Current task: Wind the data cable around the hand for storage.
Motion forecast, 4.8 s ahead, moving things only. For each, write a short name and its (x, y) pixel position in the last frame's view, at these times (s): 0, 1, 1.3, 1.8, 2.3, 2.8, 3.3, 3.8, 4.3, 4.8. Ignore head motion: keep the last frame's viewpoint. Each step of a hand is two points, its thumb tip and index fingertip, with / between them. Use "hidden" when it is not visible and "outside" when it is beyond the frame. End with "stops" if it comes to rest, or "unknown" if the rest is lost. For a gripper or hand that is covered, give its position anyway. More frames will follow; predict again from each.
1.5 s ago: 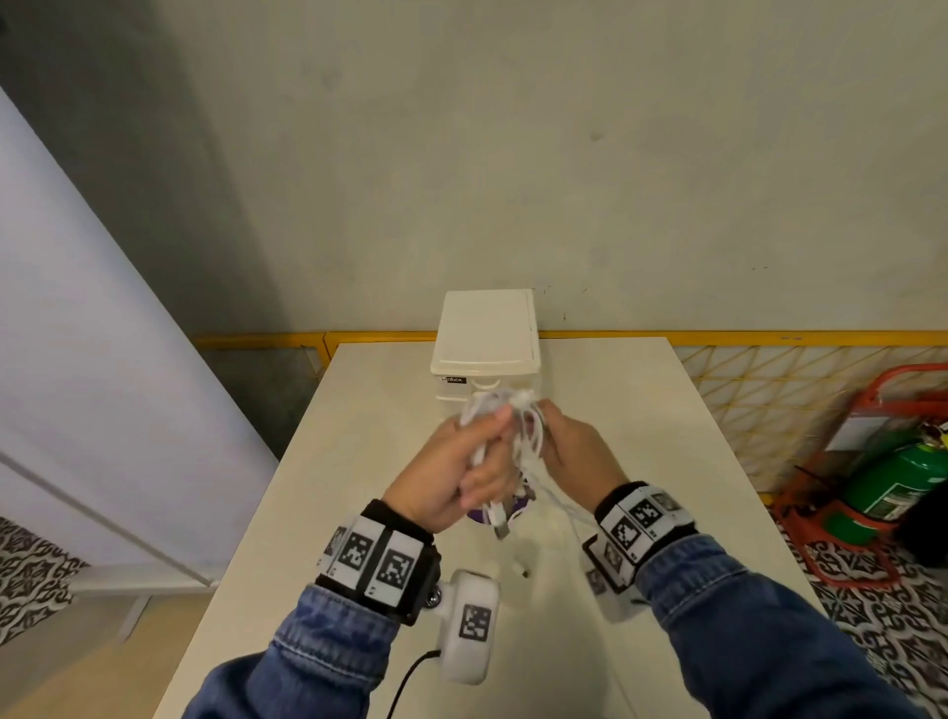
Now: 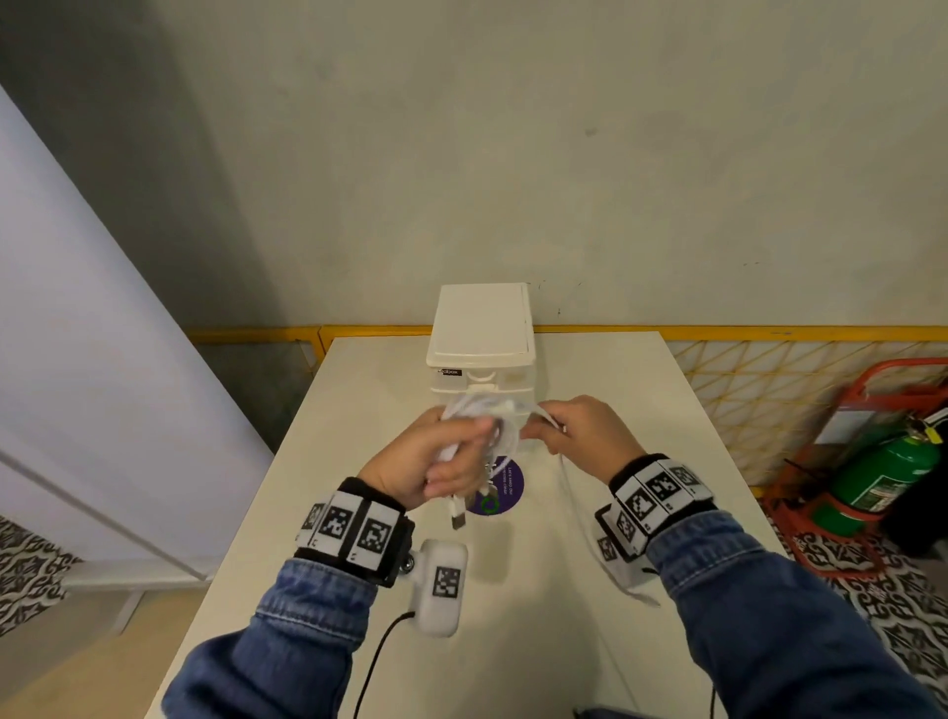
white data cable: (492, 421) (463, 438) (421, 414) (395, 405) (454, 445) (492, 407) (344, 337) (448, 417) (353, 354) (421, 414)
left hand: (498, 417)/(483, 456) (516, 494)/(477, 491) (475, 438)/(438, 463) (443, 386)/(426, 426) (496, 424)/(480, 480) (475, 360)/(493, 405) (401, 324)/(398, 355) (483, 441)/(468, 467) (394, 345)/(388, 370) (466, 415)/(447, 463)
right hand: (519, 430)/(529, 441) (516, 449)/(487, 449) (565, 445)/(544, 438) (616, 487)/(592, 458) (490, 454)/(476, 442) (493, 442)/(487, 455) (466, 477)/(454, 487) (500, 455)/(513, 460) (547, 487)/(549, 478) (531, 432)/(505, 432)

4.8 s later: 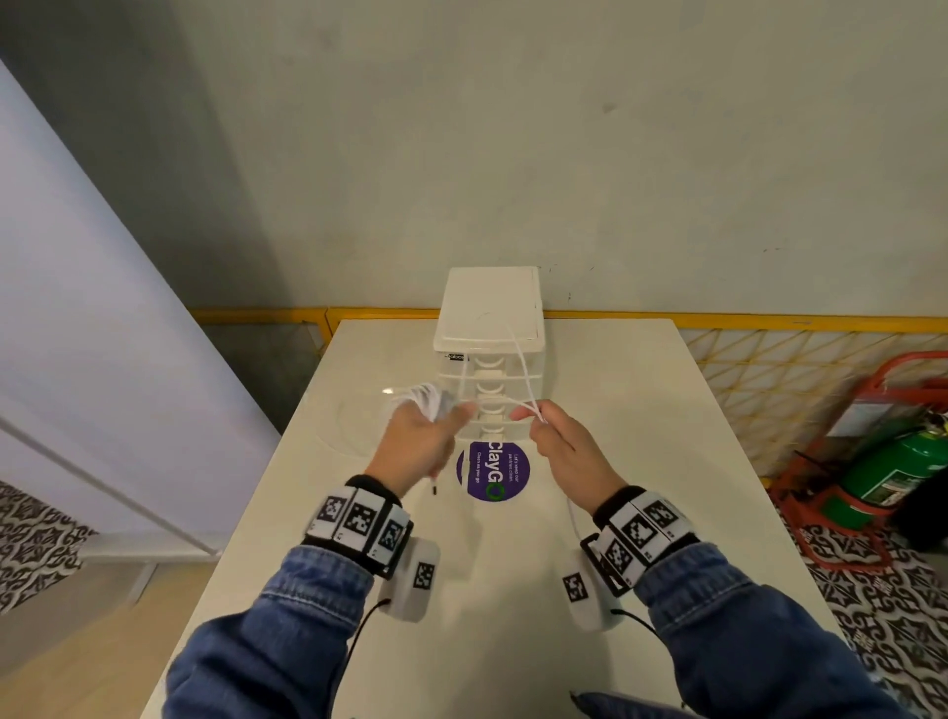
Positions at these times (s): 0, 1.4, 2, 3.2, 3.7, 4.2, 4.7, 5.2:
white data cable: (427, 400) (473, 442) (451, 401) (493, 435) (479, 402) (406, 356) (471, 447) (495, 454)
left hand: (473, 402)/(452, 450) (523, 461)/(493, 494) (483, 419)/(471, 430) (533, 456)/(495, 483) (483, 360)/(483, 390) (403, 312)/(411, 352) (476, 389)/(483, 468) (518, 455)/(489, 480)
right hand: (539, 420)/(512, 420) (517, 422)/(530, 392) (546, 452)/(573, 386) (500, 444)/(521, 426) (506, 433)/(494, 416) (474, 472)/(456, 454) (469, 433)/(475, 398) (521, 387)/(476, 417)

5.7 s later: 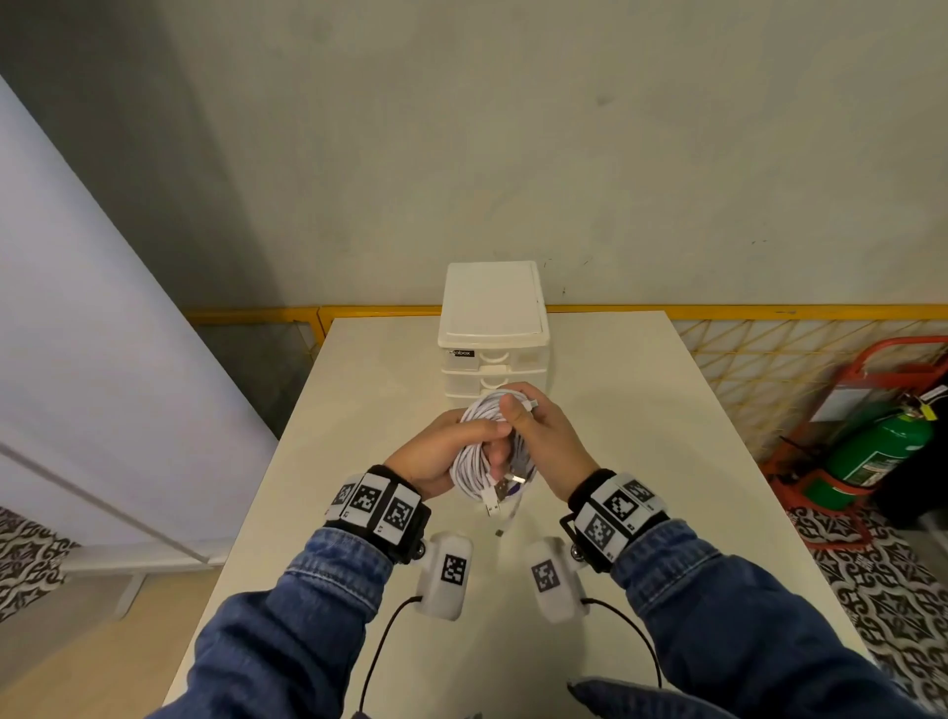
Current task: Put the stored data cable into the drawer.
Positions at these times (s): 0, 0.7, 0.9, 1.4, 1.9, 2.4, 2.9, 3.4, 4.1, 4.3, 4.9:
white data cable: (490, 445) (499, 432) (516, 435) (543, 417) (577, 374) (571, 378) (565, 382) (563, 384) (553, 384) (551, 386) (551, 392)
translucent plastic drawer: (488, 424) (488, 424) (488, 424) (488, 424) (488, 424) (493, 423) (494, 439) (498, 458) stops
left hand: (516, 428)/(505, 461) (494, 397)/(504, 391) (510, 410)/(520, 403) (534, 405)/(540, 404) (491, 438)/(495, 441) (496, 428)/(500, 437) (503, 463)/(505, 463) (512, 501)/(508, 503) (508, 499)/(503, 501) (507, 504)/(504, 507) (509, 513)/(501, 520)
right hand: (497, 391)/(489, 400) (523, 373)/(510, 374) (541, 376)/(525, 387) (549, 358)/(541, 376) (552, 315)/(578, 351) (542, 321)/(564, 364) (543, 320)/(557, 364) (545, 322)/(558, 363) (543, 323)/(557, 361) (543, 323)/(554, 365) (555, 325)/(557, 371)

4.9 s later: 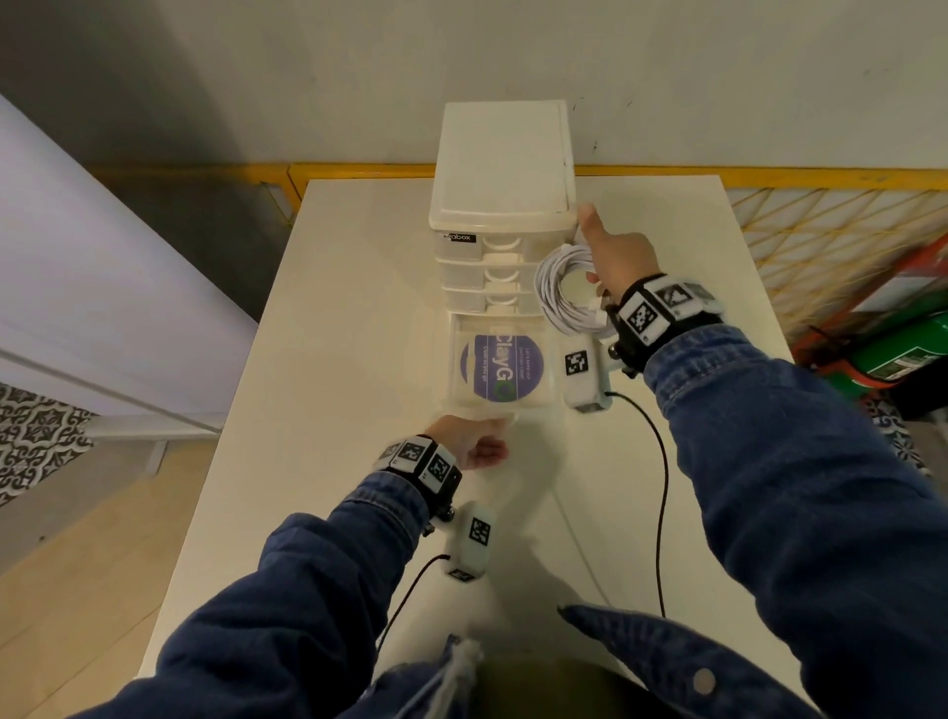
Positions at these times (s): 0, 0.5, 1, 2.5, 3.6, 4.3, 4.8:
white data cable: (572, 291) (500, 354) (500, 353) (508, 350) (491, 345) (491, 337) (492, 326)
translucent plastic drawer: (502, 369) (499, 366) (499, 366) (499, 366) (496, 354) (497, 349) (496, 337)
left hand: (512, 424)/(503, 431) (480, 317)/(485, 325) (498, 320)/(490, 320) (479, 326)/(474, 329) (508, 241)/(496, 190) stops
right hand: (586, 199)/(583, 263) (528, 291)/(504, 333) (519, 310)/(516, 321) (492, 412)/(497, 350) (493, 396)/(495, 338) (508, 375)/(510, 327) (509, 351)/(515, 316)

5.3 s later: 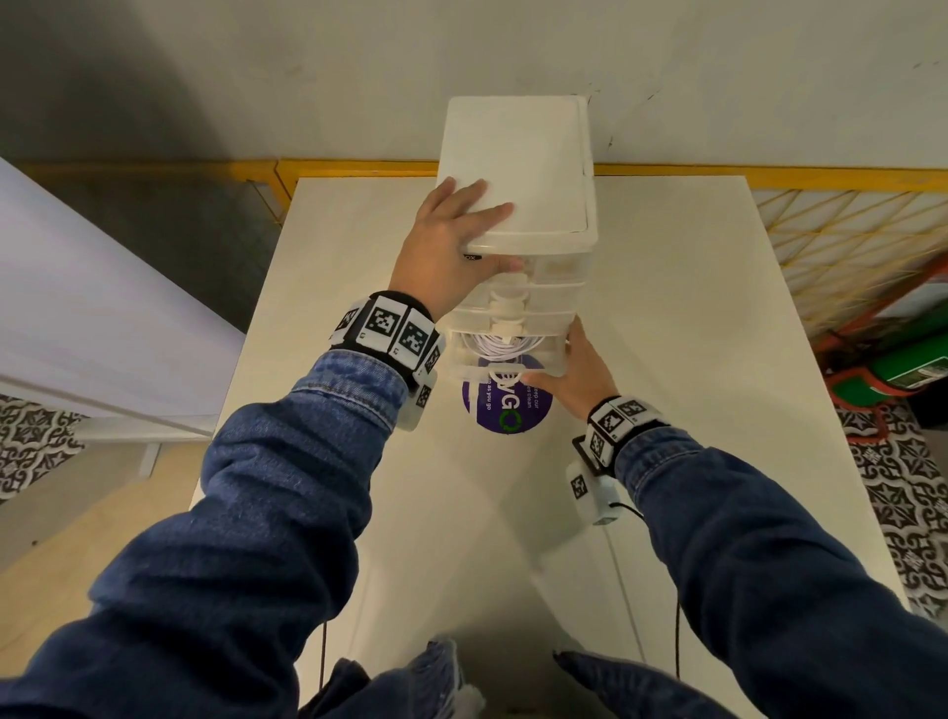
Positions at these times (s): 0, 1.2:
left hand: (516, 262)/(503, 208) (528, 277)/(508, 199)
right hand: (516, 379)/(560, 315) (546, 366)/(591, 330)

